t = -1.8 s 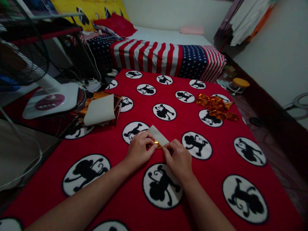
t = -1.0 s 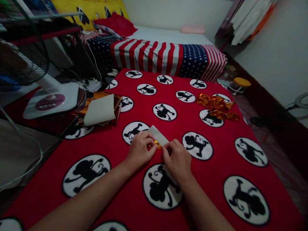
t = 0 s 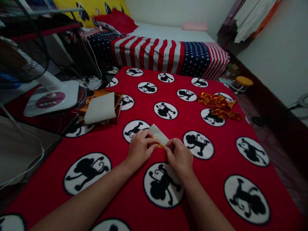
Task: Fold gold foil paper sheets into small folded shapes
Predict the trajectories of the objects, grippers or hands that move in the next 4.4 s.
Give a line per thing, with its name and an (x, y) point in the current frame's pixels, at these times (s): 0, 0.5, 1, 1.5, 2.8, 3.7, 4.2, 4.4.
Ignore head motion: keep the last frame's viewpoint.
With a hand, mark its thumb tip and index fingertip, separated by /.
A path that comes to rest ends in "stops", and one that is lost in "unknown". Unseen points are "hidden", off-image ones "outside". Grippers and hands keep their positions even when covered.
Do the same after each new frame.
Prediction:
gold foil paper sheet with white backing: (158, 137) (158, 137) (158, 137) (158, 137) (158, 137) (157, 134) (157, 127) (160, 128)
left hand: (157, 144)/(159, 144) (157, 144)/(160, 143) (153, 144)/(160, 144) (153, 144)/(159, 144) (147, 143)/(158, 144) (151, 134)/(143, 124) (154, 136)/(154, 132) (151, 134)/(152, 131)
right hand: (168, 147)/(168, 147) (162, 145)/(168, 145) (169, 146)/(168, 146) (170, 146)/(168, 144) (166, 144)/(172, 134) (170, 138)/(173, 135) (166, 141)/(166, 139) (159, 145)/(159, 145)

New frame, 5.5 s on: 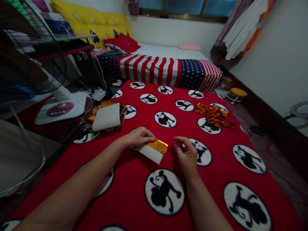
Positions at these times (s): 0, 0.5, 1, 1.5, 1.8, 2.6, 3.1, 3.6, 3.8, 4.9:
left hand: (155, 141)/(156, 144) (162, 145)/(165, 145) (163, 145)/(162, 143) (161, 167)/(162, 152) (159, 161)/(161, 155) (156, 160)/(160, 155) (161, 164)/(160, 159) (157, 157)/(157, 160) (156, 156)/(157, 160) (153, 158)/(156, 161)
right hand: (176, 144)/(174, 140) (169, 149)/(163, 148) (166, 153)/(162, 153) (167, 158)/(162, 156) (167, 158)/(162, 155) (166, 159)/(161, 156) (163, 157)/(160, 156) stops

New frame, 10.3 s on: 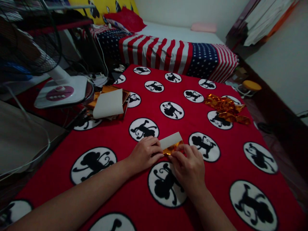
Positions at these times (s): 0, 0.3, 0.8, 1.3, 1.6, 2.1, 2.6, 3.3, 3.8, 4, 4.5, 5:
left hand: (165, 154)/(163, 154) (164, 153)/(163, 153) (165, 150)/(163, 152) (164, 149)/(162, 152) (163, 149)/(161, 151) (163, 149)/(162, 150) (165, 149)/(169, 149) (166, 148)/(168, 149) (166, 149)/(168, 149) (166, 148)/(168, 149) (166, 152)/(168, 150) (161, 150)/(170, 153)
right hand: (172, 155)/(172, 157) (173, 155)/(172, 157) (173, 152)/(174, 157) (172, 151)/(174, 156) (172, 151)/(174, 156) (171, 150)/(174, 155) (171, 151)/(174, 155) (173, 161)/(170, 153) (175, 164)/(174, 160) (174, 165)/(173, 161) (177, 158)/(178, 148) (176, 154)/(176, 146)

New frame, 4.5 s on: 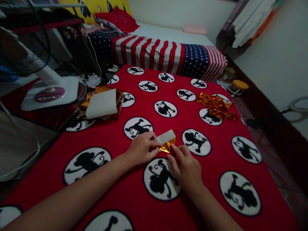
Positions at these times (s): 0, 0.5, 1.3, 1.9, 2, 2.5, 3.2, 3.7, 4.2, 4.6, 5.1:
gold foil paper sheet with white backing: (166, 141) (166, 139) (160, 139) (159, 138) stops
left hand: (160, 149)/(163, 147) (156, 147)/(164, 150) (158, 148)/(167, 143) (158, 152)/(160, 149) (158, 152)/(159, 147) (154, 151)/(159, 149) (157, 154)/(161, 150) (158, 149)/(160, 148) (160, 145)/(159, 146) stops
right hand: (171, 154)/(172, 144) (170, 150)/(170, 143) (171, 145)/(164, 137) (167, 148)/(163, 145) (167, 148)/(163, 146) (168, 150)/(163, 144) (168, 150)/(164, 148) (168, 151)/(164, 147) (168, 149)/(163, 147) (167, 147)/(163, 147) (165, 146)/(163, 147)

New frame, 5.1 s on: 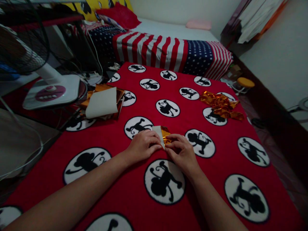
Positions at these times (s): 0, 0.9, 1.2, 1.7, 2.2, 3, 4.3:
left hand: (162, 146)/(161, 148) (162, 143)/(161, 144) (162, 142)/(161, 144) (162, 142)/(163, 142) (163, 142)/(167, 143) (162, 141)/(167, 143) (154, 138)/(164, 140)

